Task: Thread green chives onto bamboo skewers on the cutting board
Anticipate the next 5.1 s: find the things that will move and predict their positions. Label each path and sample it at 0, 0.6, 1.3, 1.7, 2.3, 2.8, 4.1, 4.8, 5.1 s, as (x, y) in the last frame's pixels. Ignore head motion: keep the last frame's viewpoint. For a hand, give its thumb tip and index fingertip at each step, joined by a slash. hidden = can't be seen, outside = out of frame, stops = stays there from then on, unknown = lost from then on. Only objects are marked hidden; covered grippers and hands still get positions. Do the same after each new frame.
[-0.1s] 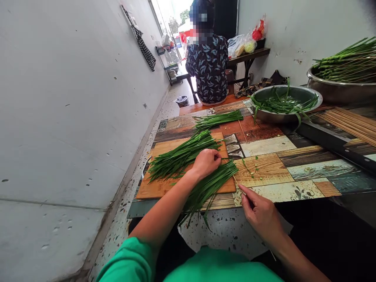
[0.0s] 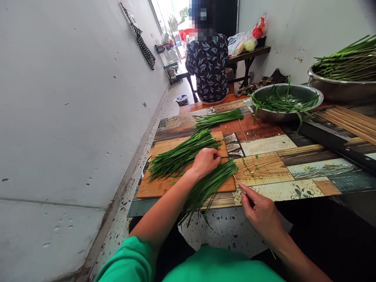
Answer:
single green chive: hidden hidden hidden hidden hidden hidden hidden (210, 144) (215, 151)
left hand: (219, 158)/(221, 160) (220, 159)/(222, 160) (219, 160)/(223, 160) (218, 158)/(221, 159) (219, 159)/(222, 160) (219, 159)/(222, 161) (204, 146)/(205, 144) (207, 147)/(208, 146) (213, 151)/(214, 152)

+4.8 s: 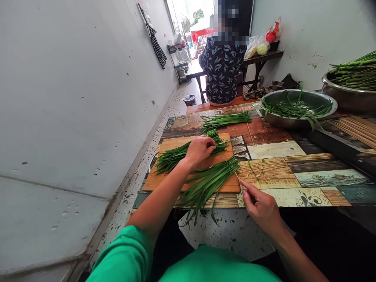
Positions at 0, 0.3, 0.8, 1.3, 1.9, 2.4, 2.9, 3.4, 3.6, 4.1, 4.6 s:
single green chive: (217, 145) (222, 152) (225, 153) (226, 153) (225, 158) hidden hidden hidden hidden hidden hidden
left hand: (214, 147)/(215, 147) (219, 152)/(221, 152) (222, 154)/(224, 156) (223, 155)/(226, 155) (222, 157)/(227, 157) (215, 150)/(215, 149) (220, 154)/(222, 152) (222, 155)/(225, 154) stops

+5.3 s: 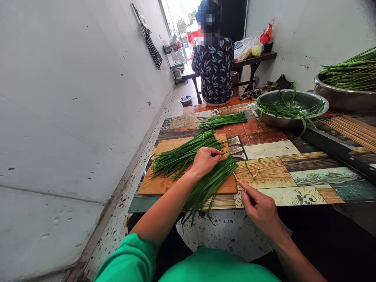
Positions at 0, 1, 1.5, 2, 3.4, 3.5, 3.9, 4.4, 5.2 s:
left hand: (220, 156)/(222, 154) (221, 157)/(223, 155) (220, 160)/(227, 158) (226, 151)/(224, 158) (210, 154)/(209, 153) (209, 154)/(208, 154) (215, 156)/(217, 157) stops

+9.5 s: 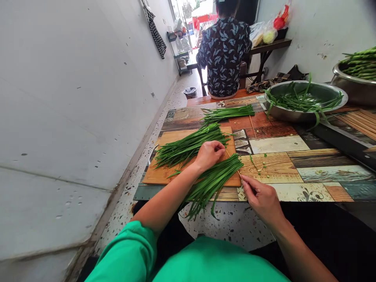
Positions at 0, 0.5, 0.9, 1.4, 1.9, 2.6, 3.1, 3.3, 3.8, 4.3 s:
left hand: (224, 150)/(225, 151) (216, 148)/(217, 148) (221, 149)/(219, 151) (221, 149)/(224, 149) (221, 149)/(225, 149) (213, 144)/(214, 143) (214, 145)/(215, 144) (218, 147)/(219, 147) (223, 149)/(224, 148) (223, 147)/(224, 146)

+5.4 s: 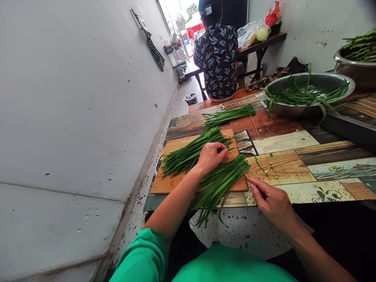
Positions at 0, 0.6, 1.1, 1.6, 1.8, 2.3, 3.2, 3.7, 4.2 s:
bamboo skewer threaded with chives: (223, 179) (223, 178) (224, 177) (236, 143) (242, 88) (218, 119) (235, 169) (208, 189) (218, 186)
left hand: (225, 150)/(227, 151) (227, 151)/(230, 150) (229, 154)/(230, 154) (202, 163)/(204, 163) (202, 164)/(204, 161) (194, 162)/(197, 156) (219, 185)/(221, 161) (176, 198)/(183, 179) (220, 166)/(218, 167)
right hand: (252, 185)/(245, 179) (253, 186)/(245, 179) (253, 185)/(246, 177) (268, 149)/(263, 140) (276, 105)/(269, 91) (275, 150)/(263, 129) (265, 192)/(260, 182) (247, 201)/(240, 194) (249, 200)/(240, 189)

